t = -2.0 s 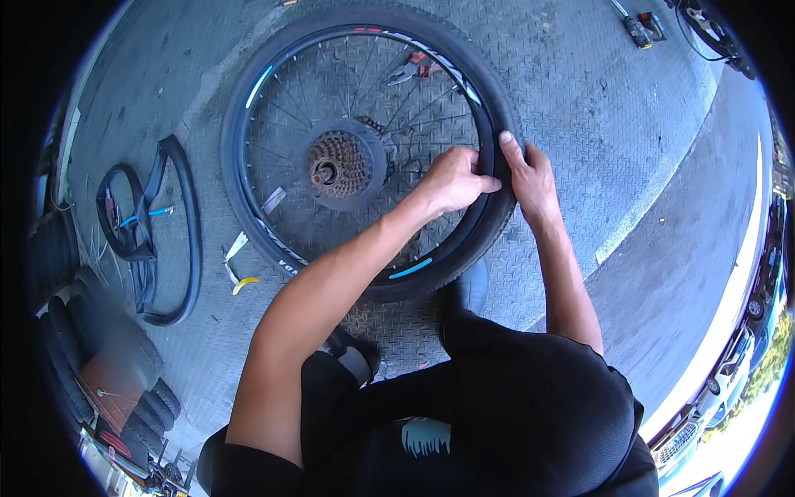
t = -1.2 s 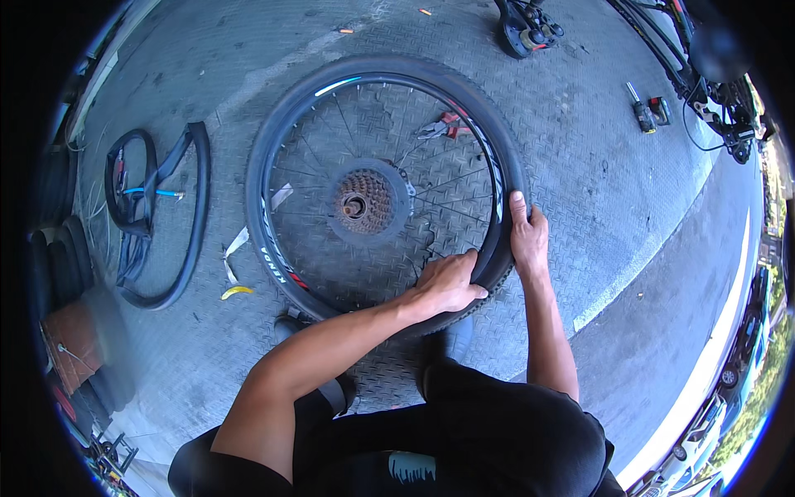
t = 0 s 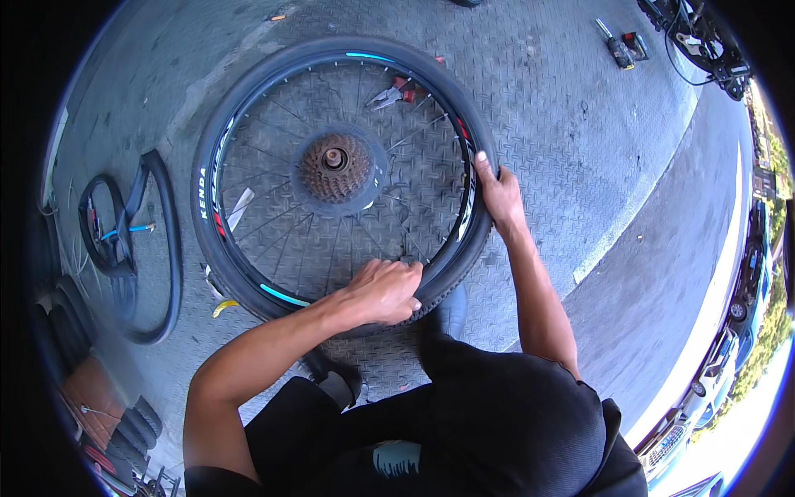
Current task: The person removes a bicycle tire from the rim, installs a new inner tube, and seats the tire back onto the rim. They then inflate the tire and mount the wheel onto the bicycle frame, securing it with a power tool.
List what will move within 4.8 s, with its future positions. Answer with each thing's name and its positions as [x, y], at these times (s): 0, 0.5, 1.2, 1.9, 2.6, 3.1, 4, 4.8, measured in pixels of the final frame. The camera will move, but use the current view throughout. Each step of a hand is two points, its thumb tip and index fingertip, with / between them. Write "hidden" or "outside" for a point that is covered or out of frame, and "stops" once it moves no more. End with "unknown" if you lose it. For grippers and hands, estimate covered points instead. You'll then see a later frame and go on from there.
bicycle wheel with black tire: [344, 181] [354, 180] [350, 176] [342, 173] [330, 169] [345, 179] [332, 180] [343, 169]
left hand: [415, 304]/[406, 280] [420, 304]/[410, 279] [402, 311]/[396, 286] [365, 324]/[362, 294] [316, 315]/[331, 283] [300, 309]/[320, 288] [214, 231]/[228, 234] [206, 171]/[205, 168]
right hand: [487, 151]/[482, 177] [483, 151]/[492, 178] [485, 123]/[479, 149] [467, 115]/[473, 133] [462, 110]/[463, 124] [493, 161]/[487, 179] [490, 133]/[486, 153] [463, 95]/[474, 126]

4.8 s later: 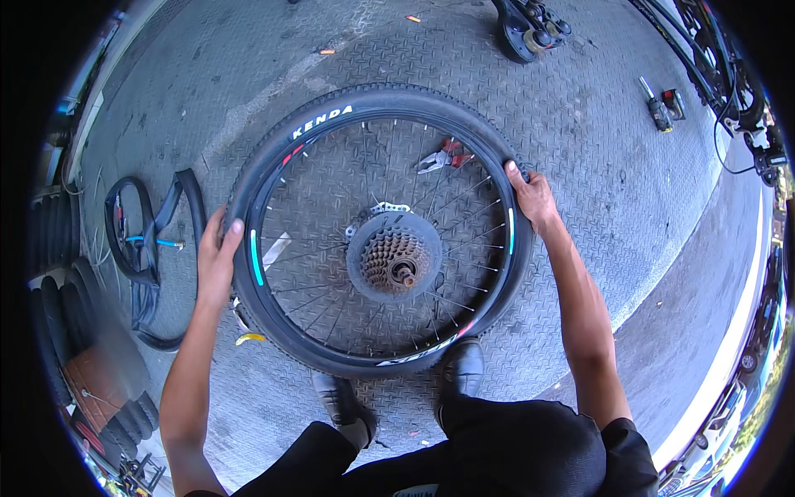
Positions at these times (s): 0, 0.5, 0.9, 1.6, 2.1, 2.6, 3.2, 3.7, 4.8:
left hand: [243, 215]/[240, 206] [248, 187]/[255, 203] [245, 189]/[251, 197] [256, 186]/[255, 179] [283, 150]/[278, 165] [283, 143]/[282, 165] [281, 140]/[280, 154] [330, 115]/[313, 118] [394, 108]/[360, 95]
right hand: [506, 162]/[512, 192] [500, 162]/[514, 185] [505, 170]/[514, 185] [493, 141]/[511, 148] [483, 127]/[493, 153] [480, 124]/[487, 149] [516, 160]/[517, 181] [499, 140]/[517, 130] [462, 113]/[489, 130]

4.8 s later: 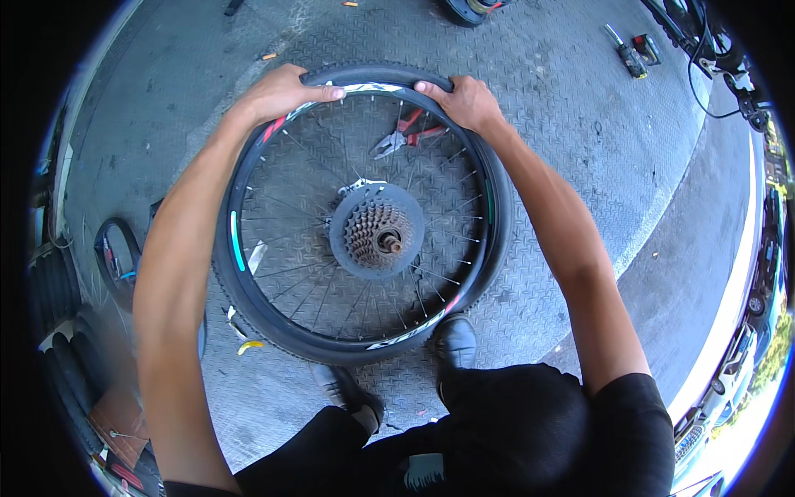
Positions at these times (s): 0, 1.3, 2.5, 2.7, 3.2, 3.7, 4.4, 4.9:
bicycle wheel with black tire: [363, 215] [332, 225] [330, 225] [332, 224] [338, 226] [335, 234] [332, 235] [327, 237]
left hand: [341, 98]/[310, 91] [200, 192]/[208, 198] [273, 120]/[271, 139] [268, 119]/[267, 138] [261, 142]/[258, 121] [221, 271]/[237, 276] [281, 320]/[288, 315] [249, 285]/[226, 288]
right hand: [414, 89]/[448, 100] [320, 96]/[368, 75] [317, 89]/[351, 105] [317, 89]/[347, 105] [325, 114]/[365, 84] [401, 116]/[430, 124] [415, 343]/[418, 354] [410, 295]/[415, 290]

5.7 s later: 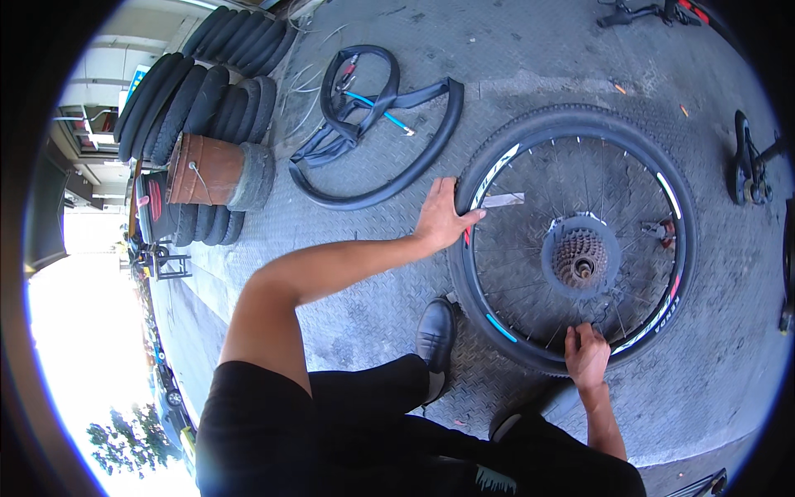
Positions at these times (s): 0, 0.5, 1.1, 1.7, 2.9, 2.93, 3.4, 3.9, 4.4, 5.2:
bicycle wheel with black tire: [575, 240] [578, 243] [544, 240] [560, 239] [560, 235] [560, 235] [560, 235] [560, 235] [560, 235] [575, 242]
tire inflator with blue hose: [342, 87] [342, 87] [342, 87] [342, 87] [376, 235] [379, 237] [383, 238] [347, 272] [445, 297] [450, 306]
black inner tube: [375, 130] [375, 130] [375, 130] [375, 131] [339, 222] [341, 227] [357, 239] stops
left hand: [479, 208]/[459, 191] [422, 142]/[425, 132] [384, 145]/[362, 120] [340, 164]/[340, 159] [417, 168]/[415, 172] [422, 181]/[415, 175] [394, 199]/[372, 182] [327, 212]/[316, 199] [443, 266]/[418, 240] [489, 214]/[478, 203]
right hand: [572, 330]/[578, 338] [586, 372]/[597, 370] [457, 279]/[469, 274] [459, 291]/[462, 287] [391, 246]/[395, 229] [412, 240]/[416, 226] [519, 222]/[512, 220] [547, 192]/[525, 192] [525, 204]/[532, 222] [513, 205]/[520, 211]

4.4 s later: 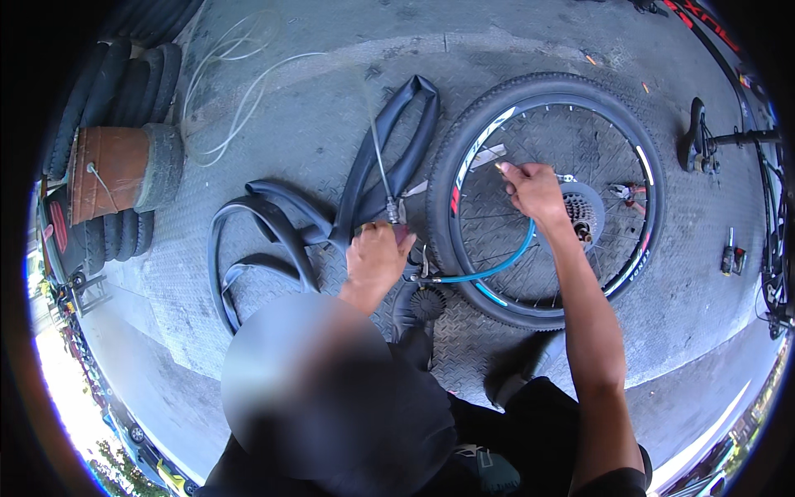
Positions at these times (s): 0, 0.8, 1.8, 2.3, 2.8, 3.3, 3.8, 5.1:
tire inflator with blue hose: [417, 271] [420, 275] [420, 276] [419, 275] [414, 278] [416, 276] [420, 276] [506, 330]
left hand: [410, 238]/[376, 211] [457, 175]/[441, 164] [463, 176]/[447, 156] [462, 174]/[445, 146] [467, 177]/[454, 149] [408, 226]/[369, 205] [420, 254]/[397, 243] [470, 310]/[475, 320]
right hand: [501, 165]/[507, 183] [483, 165]/[488, 170] [480, 167]/[479, 167] [485, 173]/[488, 170] [502, 182]/[497, 171] [492, 178]/[502, 172] [491, 183]/[497, 173] [459, 325]/[442, 328]

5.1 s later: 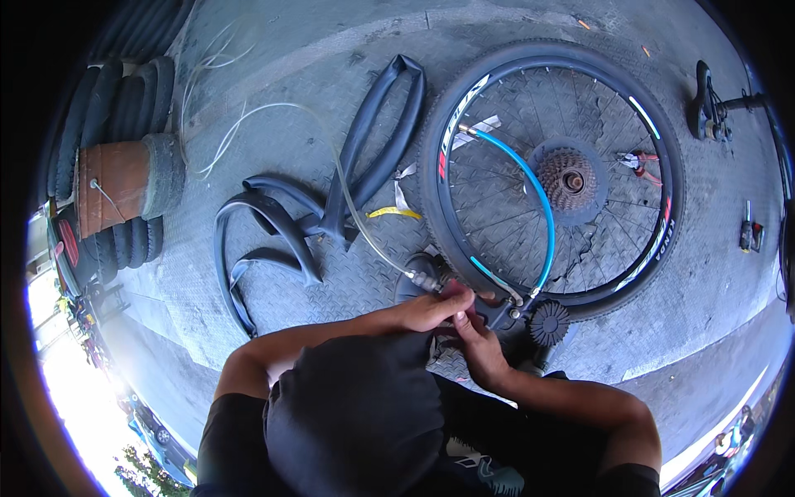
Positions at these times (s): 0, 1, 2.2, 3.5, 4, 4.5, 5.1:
tire inflator with blue hose: [503, 313] [577, 317] [564, 320] [545, 295] [541, 294] [544, 302] [548, 313]
left hand: [469, 293]/[479, 304] [431, 88]/[448, 114] [470, 110]/[450, 114] [439, 119]/[457, 144] [440, 118]/[456, 142] [421, 104]/[453, 135] [424, 83]/[434, 116]
right hand: [460, 310]/[444, 314] [591, 311]/[564, 303] [556, 321]/[534, 330] [485, 151]/[482, 168] [481, 145]/[485, 159] [536, 231]/[536, 215] [534, 320]/[531, 293]

